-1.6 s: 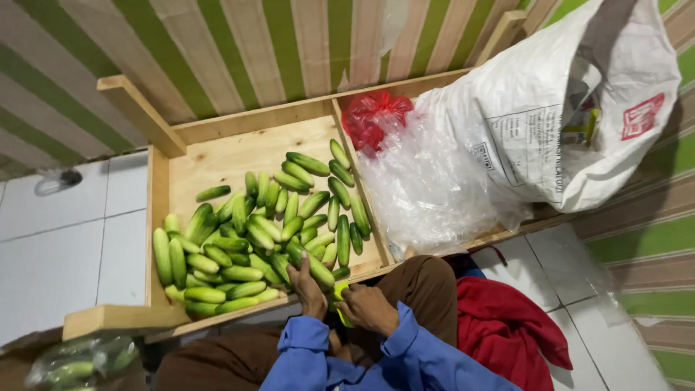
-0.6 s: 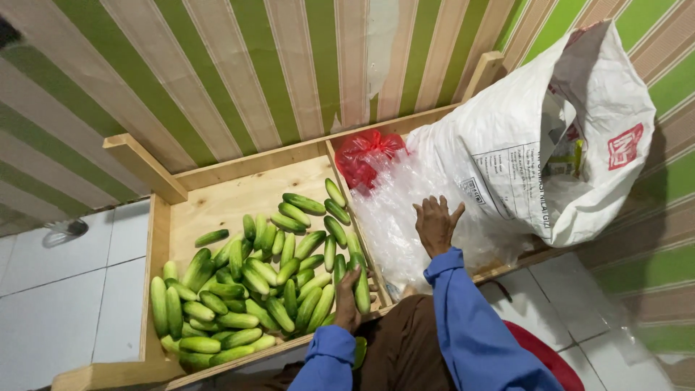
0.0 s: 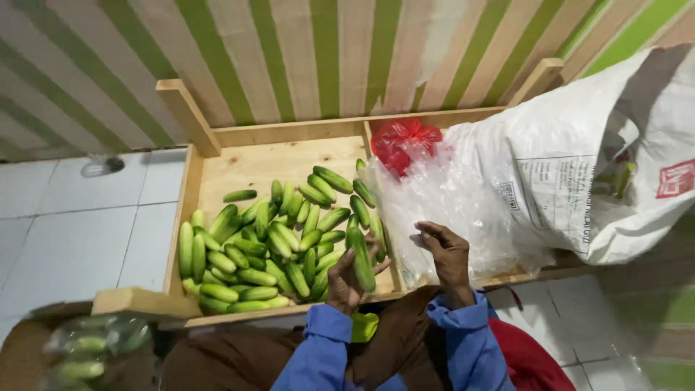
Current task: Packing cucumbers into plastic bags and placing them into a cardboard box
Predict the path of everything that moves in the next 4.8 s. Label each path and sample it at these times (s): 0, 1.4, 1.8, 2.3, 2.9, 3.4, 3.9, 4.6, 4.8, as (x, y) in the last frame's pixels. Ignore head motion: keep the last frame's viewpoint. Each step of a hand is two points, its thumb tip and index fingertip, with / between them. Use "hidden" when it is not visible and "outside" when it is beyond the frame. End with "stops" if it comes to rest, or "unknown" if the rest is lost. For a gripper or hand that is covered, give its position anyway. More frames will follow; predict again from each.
green cucumber: (362, 261) (286, 296) (319, 287) (309, 291) (311, 307) (316, 281) (301, 275) (320, 286) (317, 282)
clear plastic bag: (396, 212) (264, 264) (265, 281) (266, 279) (290, 293) (314, 273) (302, 278) (321, 280) (321, 277)
left hand: (354, 249)/(364, 235) (282, 281)/(289, 275) (264, 282)/(247, 273) (263, 283)/(248, 273) (304, 283)/(292, 276) (318, 259)/(320, 261) (290, 258)/(304, 261) (322, 267)/(314, 262) (313, 267)/(318, 259)
right hand: (422, 234)/(420, 224) (278, 313)/(288, 285) (315, 298)/(322, 282) (293, 308)/(308, 283) (316, 319)/(303, 299) (338, 287)/(328, 288) (328, 272)/(318, 276) (334, 268)/(333, 267) (334, 269)/(337, 247)

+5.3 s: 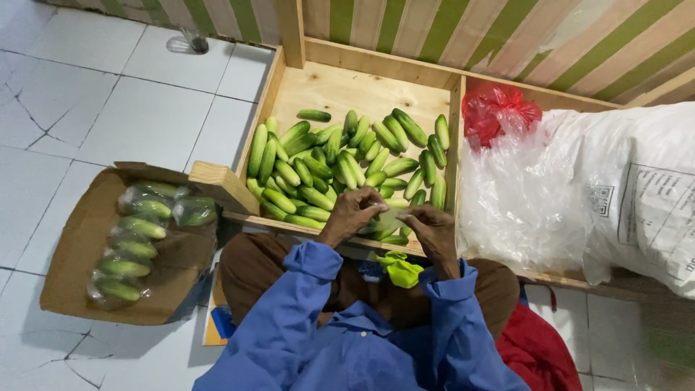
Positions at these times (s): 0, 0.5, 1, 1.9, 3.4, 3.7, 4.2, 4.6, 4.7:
green cucumber: (382, 225) (383, 223) (385, 228) (385, 235) (363, 248) (360, 253) (369, 250) (361, 246) (359, 245)
clear plastic bag: (387, 222) (388, 218) (387, 225) (389, 230) (368, 242) (364, 248) (375, 243) (366, 242) (365, 241)
left hand: (384, 206)/(386, 202) (379, 205)/(385, 202) (393, 205)/(387, 206) (394, 225)/(389, 220) (385, 229)/(389, 225) (387, 231)/(388, 228) (388, 225)/(386, 230) (393, 222)/(393, 222) (390, 221)/(392, 219)
right hand: (396, 215)/(401, 209) (406, 213)/(409, 208) (397, 221)/(397, 215) (395, 221)/(400, 216) (383, 233)/(387, 228) (392, 237)/(392, 227) (391, 231)/(391, 217) (394, 225)/(398, 219) (393, 223)/(398, 218)

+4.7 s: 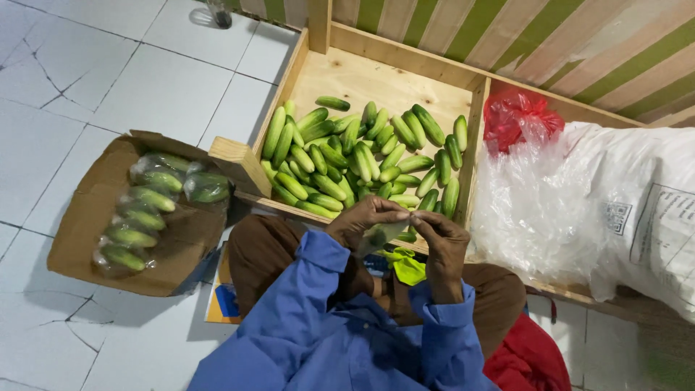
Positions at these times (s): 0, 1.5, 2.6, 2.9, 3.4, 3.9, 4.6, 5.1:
green cucumber: (375, 238) (376, 208) (375, 206) (378, 213) (381, 211) (377, 206) stops
clear plastic bag: (381, 235) (378, 211) (375, 210) (378, 216) (379, 213) stops
left hand: (409, 217)/(411, 216) (375, 234)/(383, 227) (368, 227)/(371, 220) (364, 223)/(366, 220) (362, 221)/(368, 217) (361, 221)/(356, 217) (364, 225)/(362, 216) (367, 226)/(368, 220)
right hand: (411, 219)/(417, 214) (385, 240)/(382, 240) (378, 248)/(371, 229) (368, 243)/(366, 239) (374, 233)/(370, 223) (366, 224)/(375, 214) (371, 225)/(369, 223) (374, 228)/(372, 229)

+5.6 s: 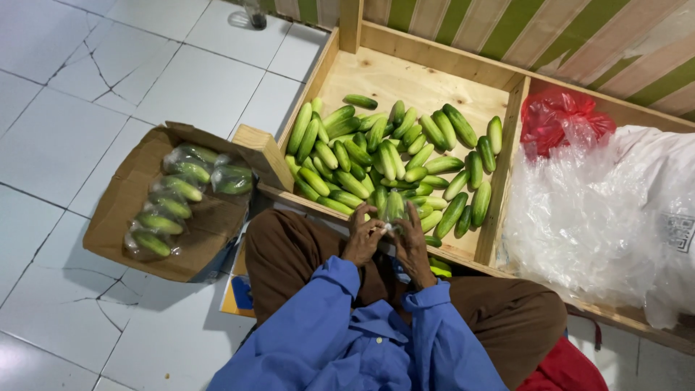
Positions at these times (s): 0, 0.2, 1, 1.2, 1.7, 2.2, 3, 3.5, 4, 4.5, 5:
green cucumber: (395, 207) (394, 209) (384, 212) (385, 216) (380, 216) (326, 192) (207, 205) (216, 200) (225, 202) stops
clear plastic bag: (394, 211) (393, 213) (384, 215) (384, 217) (376, 216) (323, 195) (204, 206) (215, 200) (225, 202) stops
left hand: (387, 228)/(383, 228) (388, 232)/(384, 231) (385, 220)/(380, 208) (386, 224)/(384, 214) (376, 216)/(373, 213) (320, 197)/(326, 198) (189, 210)/(194, 210) (191, 198)/(194, 203) (203, 199)/(208, 204) (208, 197)/(211, 201) (208, 203)/(206, 204)
right hand: (390, 231)/(391, 222) (390, 233)/(390, 228) (386, 222)/(391, 218) (384, 218)/(387, 216) (371, 225)/(373, 210) (329, 207)/(330, 181) (222, 225)/(219, 191) (250, 223)/(230, 203) (255, 222)/(244, 212) (241, 207)/(244, 202) (246, 216)/(245, 208)

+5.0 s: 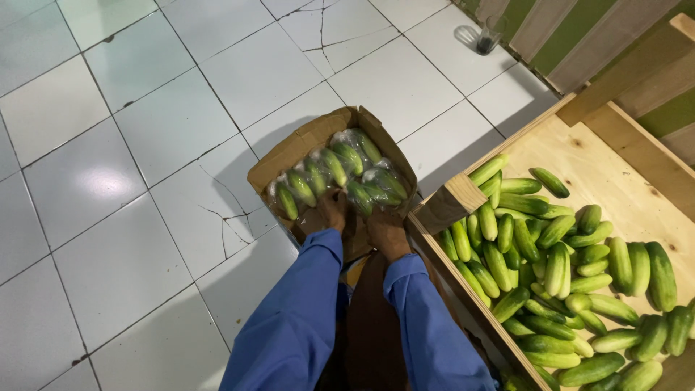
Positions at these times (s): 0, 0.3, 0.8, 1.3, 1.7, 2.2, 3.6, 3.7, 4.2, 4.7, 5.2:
neon yellow cloth: outside outside outside outside outside outside outside outside (506, 381) outside outside
green cucumber: hidden hidden hidden hidden hidden hidden (546, 327) (542, 324) (531, 326) (568, 368) (588, 389)
left hand: (343, 191)/(341, 190) (342, 191)/(339, 187) (339, 186)/(340, 184) (469, 272)/(470, 270) (544, 344)/(544, 343) (532, 352)/(530, 334) (552, 325)/(536, 304) (547, 317)/(533, 301) (533, 308)/(536, 318) (559, 357)/(569, 351) (587, 376)/(592, 366)
right hand: (372, 226)/(376, 219) (370, 219)/(373, 217) (376, 222)/(377, 218) (427, 283)/(435, 272) (548, 353)/(554, 344) (542, 364)/(565, 345) (533, 385)/outside (521, 381)/outside (501, 387)/(506, 381) outside outside

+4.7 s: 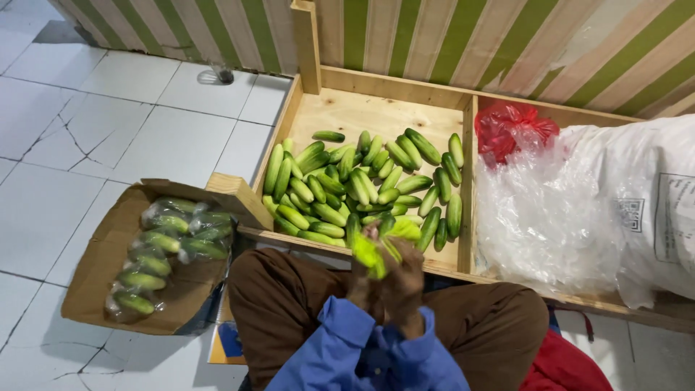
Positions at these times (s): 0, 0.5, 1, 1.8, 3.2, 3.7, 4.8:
neon yellow cloth: (375, 250) (391, 249) (387, 263) (431, 216) (437, 286) stops
green cucumber: (383, 230) (391, 231) (388, 233) (408, 251) (455, 223) (495, 202) (461, 180)
left hand: (372, 228)/(379, 220) (381, 224)/(387, 217) (375, 224)/(382, 223) (402, 238)/(405, 228) (463, 208)/(461, 220) (505, 188)/(505, 199) (458, 164)/(474, 162)
right hand: (369, 266)/(382, 245) (399, 257)/(394, 246) (400, 270)/(394, 257) (423, 235)/(422, 226) (460, 261)/(460, 256) (537, 193)/(539, 192) (521, 223)/(524, 213)

